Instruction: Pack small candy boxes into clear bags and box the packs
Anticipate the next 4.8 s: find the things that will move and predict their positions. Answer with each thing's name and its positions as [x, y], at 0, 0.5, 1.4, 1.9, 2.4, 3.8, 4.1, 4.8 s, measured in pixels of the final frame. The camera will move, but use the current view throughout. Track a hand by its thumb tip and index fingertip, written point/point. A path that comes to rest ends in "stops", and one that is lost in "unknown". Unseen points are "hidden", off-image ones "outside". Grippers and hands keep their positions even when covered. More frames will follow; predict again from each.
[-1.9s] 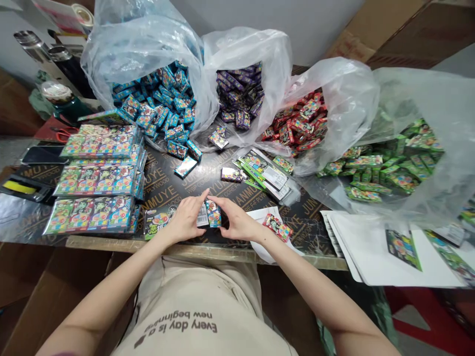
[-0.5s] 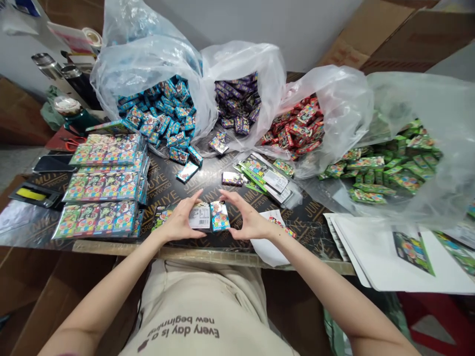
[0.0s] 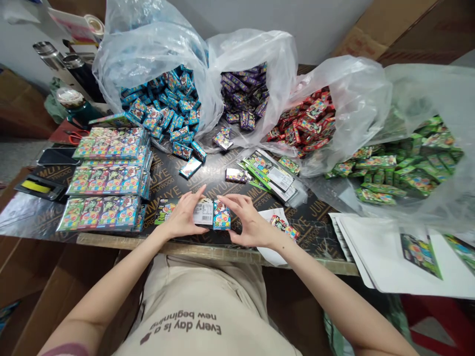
purple candy box: [236, 176] [236, 176] [223, 173] [230, 184] [225, 190] hidden hidden hidden
red candy box: hidden hidden hidden hidden hidden [250, 166] [256, 172] [227, 212]
left hand: [205, 228]/[204, 185] [206, 226]/[203, 183] [211, 221]/[216, 200] [204, 221]/[208, 199] [207, 211]/[206, 175] [216, 220]/[222, 197] [209, 223]/[214, 200] [228, 218]/[224, 214]
right hand: [232, 228]/[219, 196] [228, 228]/[217, 195] [227, 181]/[231, 162] [239, 185]/[222, 181] [227, 201]/[223, 177] [244, 171]/[251, 153] [253, 174]/[263, 158] [236, 208]/[233, 204]

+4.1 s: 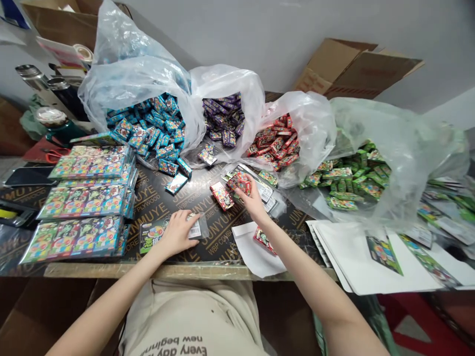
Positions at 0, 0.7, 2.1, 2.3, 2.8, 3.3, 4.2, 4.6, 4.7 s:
clear bag with printed card: [171, 232] [168, 235] [183, 231] [178, 234] [174, 229] [177, 233] [176, 226] [175, 229] [172, 228]
red candy box: [237, 186] [211, 226] hidden hidden hidden hidden hidden hidden hidden
green candy box: hidden hidden hidden hidden [341, 194] [260, 208] [195, 248] [193, 250] [198, 246]
left hand: [196, 240]/[201, 215] [212, 233]/[209, 229] [198, 240]/[195, 202] [193, 240]/[198, 210] [191, 235]/[195, 209] [214, 226]/[215, 224] [186, 224]/[187, 211] [191, 233]/[191, 222] [200, 254]/[199, 236]
right hand: [235, 188]/[243, 172] [219, 223]/[217, 219] [226, 225]/[225, 203] [296, 195]/[315, 187] [325, 197]/[338, 192] [269, 212]/[264, 210] [205, 254]/[202, 236] [205, 256]/[200, 243] [203, 254]/[202, 242]

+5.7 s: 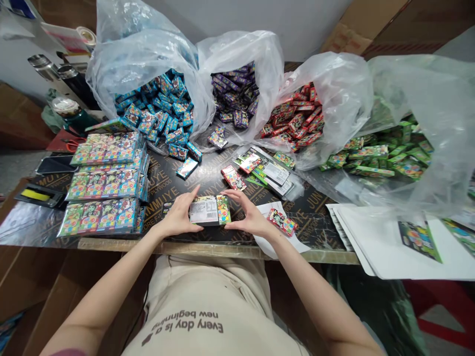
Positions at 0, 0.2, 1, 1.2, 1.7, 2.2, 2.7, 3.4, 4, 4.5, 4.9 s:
clear bag with printed card: [199, 212] [201, 201] [215, 216] [219, 216] [220, 219] [221, 220] [219, 219] [217, 221] [199, 203] [192, 203] [223, 213]
left hand: [202, 226]/[201, 185] [212, 212]/[200, 180] [211, 194]/[210, 191] [217, 193]/[213, 191] [217, 199]/[216, 203] [216, 200]/[227, 199] [215, 199]/[221, 200] [221, 198]/[212, 206] [200, 215]/[218, 201] [211, 220]/[219, 211] [219, 200]/[217, 190]
right hand: [223, 226]/[223, 192] [229, 198]/[241, 167] [228, 191]/[230, 187] [231, 191]/[229, 190] [250, 200]/[239, 193] [273, 205]/[270, 209] [261, 191]/[263, 192] [212, 197]/[221, 195] [282, 203]/[277, 200] [286, 205]/[281, 207] [250, 198]/[254, 181]

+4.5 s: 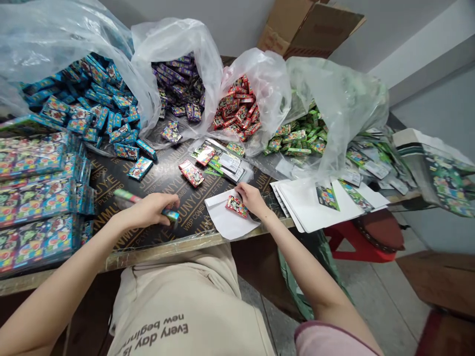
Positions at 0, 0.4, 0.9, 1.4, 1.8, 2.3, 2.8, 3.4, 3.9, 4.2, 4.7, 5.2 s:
clear bag with printed card: [146, 205] [170, 210] [153, 219] [141, 224] [139, 225] [10, 282] [10, 247] [62, 243] stops
red candy box: [237, 206] [234, 208] [234, 208] hidden hidden hidden [236, 205] [258, 199] stops
white backing sheet: [231, 216] [231, 216] [231, 216] [231, 216] [231, 216] [231, 216] [231, 216] [229, 216] [301, 269] [305, 280] stops
left hand: [169, 218]/[176, 207] [169, 197]/[168, 187] [168, 205]/[172, 201] [158, 201]/[157, 204] [161, 201]/[154, 207] [87, 277]/[86, 254] [67, 257]/[44, 234] [161, 234]/[161, 220] stops
right hand: [239, 189]/[235, 192] [199, 189]/[201, 172] [182, 206]/[174, 198] [156, 195]/[169, 196] [150, 196]/[165, 196] [183, 172]/[186, 161] [234, 210]/[235, 191] [238, 197]/[233, 194] [331, 268]/[346, 277] [293, 211]/[293, 211] [281, 206]/[279, 206] [281, 206]/[278, 205]

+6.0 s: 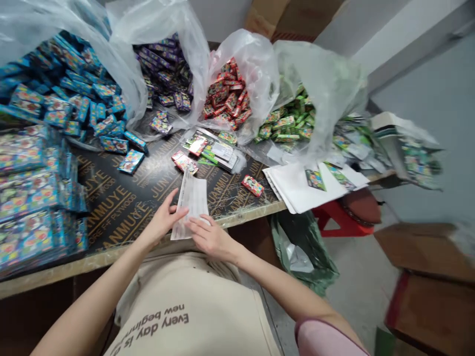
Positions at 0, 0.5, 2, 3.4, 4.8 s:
red candy box: [252, 186] [252, 186] [252, 186] [252, 186] [212, 187]
white label sticker sheet: [191, 206] [176, 194] [184, 213] [189, 204] [216, 201]
left hand: [188, 207]/[180, 189] [171, 204]/[149, 178] [171, 189]/[167, 192] [174, 181]/[174, 184] [205, 187]/[213, 177]
right hand: [193, 239]/[192, 240] [196, 217]/[203, 186] [270, 184]/[267, 177] [233, 168]/[237, 158] [245, 182]/[235, 181]

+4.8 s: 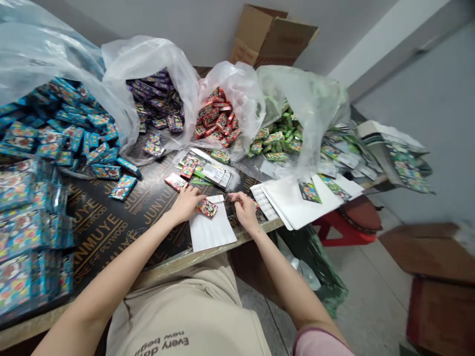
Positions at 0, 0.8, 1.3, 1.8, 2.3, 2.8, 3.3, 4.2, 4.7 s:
white label sticker sheet: [211, 224] [212, 223] [187, 239] stops
clear bag with printed card: hidden [213, 172] [148, 206] [147, 235] [145, 253] [141, 244] [158, 225] [155, 243] [152, 248]
left hand: [200, 208]/[207, 197] [213, 222]/[212, 202] [142, 198]/[159, 189] [142, 232]/[160, 216] [148, 251]/[161, 230] [137, 232]/[133, 257] [141, 233]/[141, 241] [140, 223]/[147, 221] [149, 236]/[150, 231]
right hand: [240, 202]/[230, 200] [221, 178]/[220, 177] [153, 244]/[136, 235] [151, 217]/[159, 197] [152, 243]/[142, 222] unknown

